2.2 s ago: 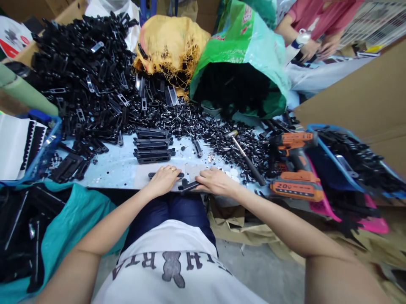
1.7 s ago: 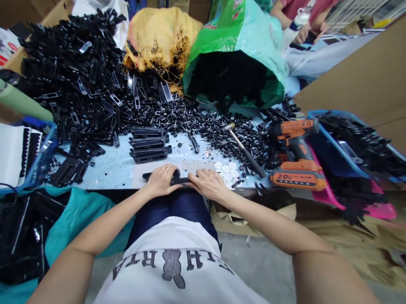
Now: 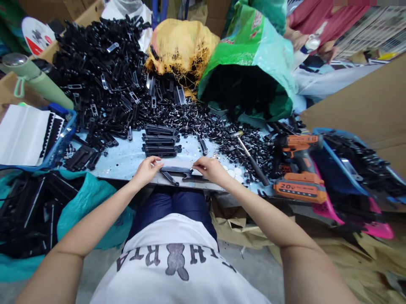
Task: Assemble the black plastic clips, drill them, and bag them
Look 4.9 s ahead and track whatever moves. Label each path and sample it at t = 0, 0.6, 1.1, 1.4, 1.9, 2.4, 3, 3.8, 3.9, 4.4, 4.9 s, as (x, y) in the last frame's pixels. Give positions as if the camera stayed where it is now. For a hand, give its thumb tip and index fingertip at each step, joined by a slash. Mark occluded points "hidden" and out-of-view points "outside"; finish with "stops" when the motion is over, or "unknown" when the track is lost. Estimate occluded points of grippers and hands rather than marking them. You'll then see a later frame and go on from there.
black plastic clip body: (176, 171) (175, 170) (171, 170) (167, 171) (167, 170) (179, 172) (185, 213) (153, 154) stops
black forked plastic strip: (195, 178) (195, 178) (195, 178) (195, 178) (195, 178) (196, 179) (200, 214) hidden hidden hidden hidden
left hand: (163, 164)/(162, 161) (191, 183)/(190, 170) (178, 179)/(175, 178) (172, 178)/(167, 182) (167, 178)/(162, 181) (182, 178)/(180, 168) (174, 222)/(188, 195) (168, 161)/(164, 141) (168, 159)/(164, 139) (142, 111)/(136, 111) (167, 147)/(163, 141)
right hand: (194, 167)/(193, 168) (192, 176)/(188, 172) (181, 176)/(176, 166) (166, 175)/(159, 167) (164, 175)/(160, 166) (195, 182)/(205, 177) (185, 181)/(172, 175) (147, 136)/(148, 125) (150, 121)/(150, 114) (185, 93)/(188, 89) (183, 97)/(189, 88)

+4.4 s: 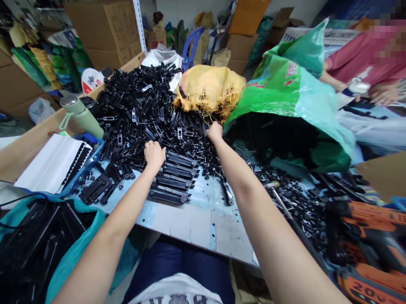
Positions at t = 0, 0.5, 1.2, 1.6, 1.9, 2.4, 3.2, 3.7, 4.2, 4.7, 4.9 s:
black plastic clip body: hidden (183, 193) (178, 223) (192, 226) (200, 222) (192, 217) (206, 224) (206, 226) (209, 229) stops
black slotted plastic piece: hidden hidden (206, 224) (207, 226) (209, 223) (199, 219) hidden hidden hidden hidden hidden
black forked plastic strip: hidden hidden hidden hidden hidden hidden hidden (274, 167) (248, 237) (221, 246) (219, 247)
black plastic strip: hidden hidden hidden hidden hidden hidden hidden hidden (218, 208) (217, 189) (212, 196)
left hand: (163, 147)/(157, 146) (186, 196)/(182, 187) (180, 226)/(182, 217) (196, 231)/(199, 216) (199, 229)/(202, 214) (191, 223)/(187, 207) (201, 225)/(207, 218) (207, 224)/(207, 211) (216, 197)/(207, 190) (221, 203)/(210, 183) (213, 215)/(204, 193)
right hand: (208, 131)/(212, 126) (206, 135)/(214, 127) (215, 252)/(208, 228) (208, 230)/(201, 209) (208, 236)/(205, 211) (200, 230)/(196, 210) (263, 161)/(267, 159) (275, 182)/(273, 181) (265, 254)/(248, 238) (243, 228)/(242, 223) (220, 239)/(229, 231)

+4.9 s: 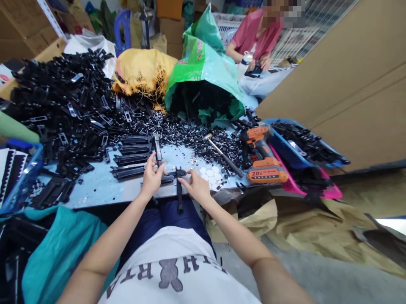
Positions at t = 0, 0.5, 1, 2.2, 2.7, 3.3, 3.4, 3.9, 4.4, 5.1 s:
black plastic clip body: (166, 179) (163, 178) (156, 182) (148, 185) (151, 186) (162, 179) (162, 179) (162, 178) (163, 179) (153, 181)
black forked plastic strip: (179, 189) (178, 173) hidden hidden hidden hidden hidden hidden hidden hidden
black plastic strip: (158, 150) (178, 142) (178, 142) hidden hidden hidden hidden hidden hidden hidden
black forked plastic strip: hidden hidden hidden (167, 179) (170, 181) (175, 183) stops
left hand: (164, 165)/(156, 153) (174, 168)/(173, 160) (167, 183)/(168, 179) (168, 190)/(165, 178) (173, 191)/(170, 177) (156, 154)/(159, 154) (146, 163)/(149, 161) (146, 178)/(150, 176) (149, 181)/(151, 176) (156, 190)/(153, 195)
right hand: (178, 183)/(185, 177) (186, 167)/(186, 159) (188, 138)/(191, 135) (173, 186)/(177, 181) (176, 186)/(181, 182) (175, 150)/(174, 150) (176, 156)/(175, 157) (176, 174)/(175, 176) (178, 180)/(174, 179) (150, 186)/(144, 177)

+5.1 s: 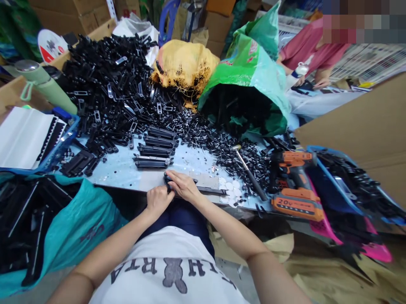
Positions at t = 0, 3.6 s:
orange cordless drill: (298, 172) (307, 173)
black plastic clip body: (171, 179) (154, 181)
left hand: (173, 189)/(168, 193) (173, 146)/(166, 137)
right hand: (170, 184)/(165, 173) (292, 163)/(296, 172)

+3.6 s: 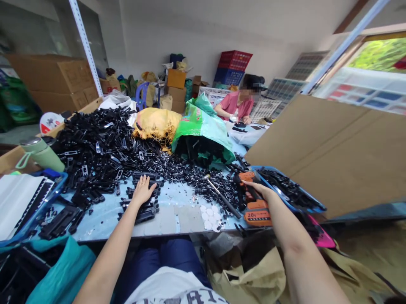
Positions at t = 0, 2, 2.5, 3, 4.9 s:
orange cordless drill: (251, 187) hidden (141, 160) (141, 169) (123, 192)
left hand: (155, 184)/(148, 178) (162, 190)/(159, 180) (165, 191)/(158, 181) (167, 192)/(159, 181) (158, 216)/(154, 200)

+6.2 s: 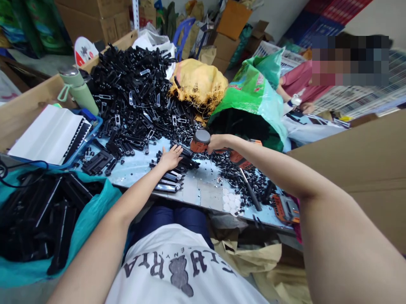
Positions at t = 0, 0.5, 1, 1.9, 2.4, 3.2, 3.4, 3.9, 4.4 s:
orange cordless drill: (217, 145) (217, 153) (205, 157) (200, 179) (248, 184) (299, 190) (303, 195) (295, 193) (295, 193)
black plastic clip body: (166, 188) (166, 188) (166, 188) (166, 188) (166, 188) (174, 188) (171, 189) (175, 185) (194, 188)
left hand: (182, 157)/(184, 150) (179, 155)/(181, 148) (181, 175)/(178, 164) (175, 192)/(176, 177) (178, 191)/(179, 177) (183, 191)/(180, 186) (183, 189)/(179, 187) (166, 178)/(158, 183) (181, 174)/(179, 186)
right hand: (208, 155)/(208, 151) (211, 164)/(209, 160) (199, 168)/(200, 164) (196, 184)/(196, 179) unknown

